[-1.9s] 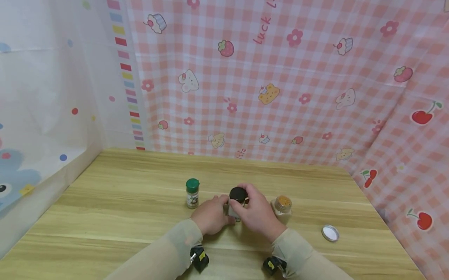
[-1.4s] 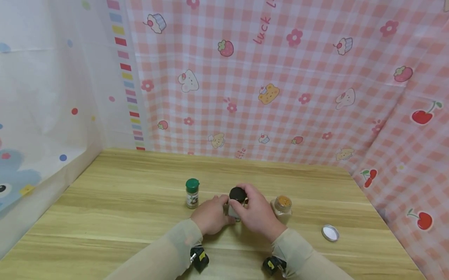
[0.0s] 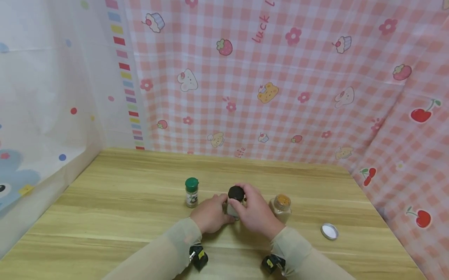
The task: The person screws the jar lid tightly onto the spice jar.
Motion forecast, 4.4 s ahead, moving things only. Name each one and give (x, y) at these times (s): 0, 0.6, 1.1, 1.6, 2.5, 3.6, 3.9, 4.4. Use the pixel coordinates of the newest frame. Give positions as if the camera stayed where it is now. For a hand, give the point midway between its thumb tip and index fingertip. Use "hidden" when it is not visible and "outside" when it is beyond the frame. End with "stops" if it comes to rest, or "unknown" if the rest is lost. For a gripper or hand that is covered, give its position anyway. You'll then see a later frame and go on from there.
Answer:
right hand: (230, 190) (230, 190) (230, 189) (230, 190) (229, 191) (231, 186) (233, 182) (258, 169)

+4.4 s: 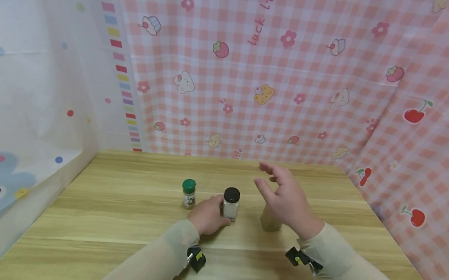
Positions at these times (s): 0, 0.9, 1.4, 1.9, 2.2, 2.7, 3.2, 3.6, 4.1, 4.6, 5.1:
left hand: (228, 209) (228, 209) (228, 210) (228, 210) (231, 205) (238, 187) (261, 193) (283, 202) (281, 202) (272, 204) (269, 206)
right hand: (255, 170) (306, 199) (315, 223) (316, 226) (315, 225) (315, 224) (317, 226) stops

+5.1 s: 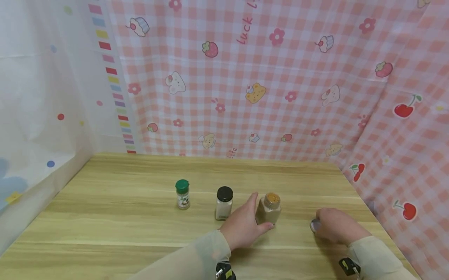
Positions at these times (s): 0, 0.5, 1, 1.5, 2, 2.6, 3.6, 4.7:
silver metal jar lid: (315, 226) (316, 226) (315, 226) (315, 226) (315, 225) (309, 208) (292, 198) (287, 198)
right hand: (313, 223) (313, 224) (313, 224) (312, 224) (309, 222) (301, 206) (284, 199) (280, 200)

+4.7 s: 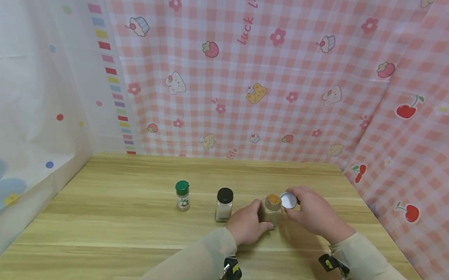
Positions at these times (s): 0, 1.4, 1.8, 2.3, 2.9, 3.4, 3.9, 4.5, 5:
silver metal jar lid: (288, 200) (288, 199) (287, 198) (285, 197) (284, 197) (279, 198) (277, 199) stops
right hand: (281, 201) (281, 199) (279, 197) (277, 197) (276, 197) (273, 197) (271, 198) stops

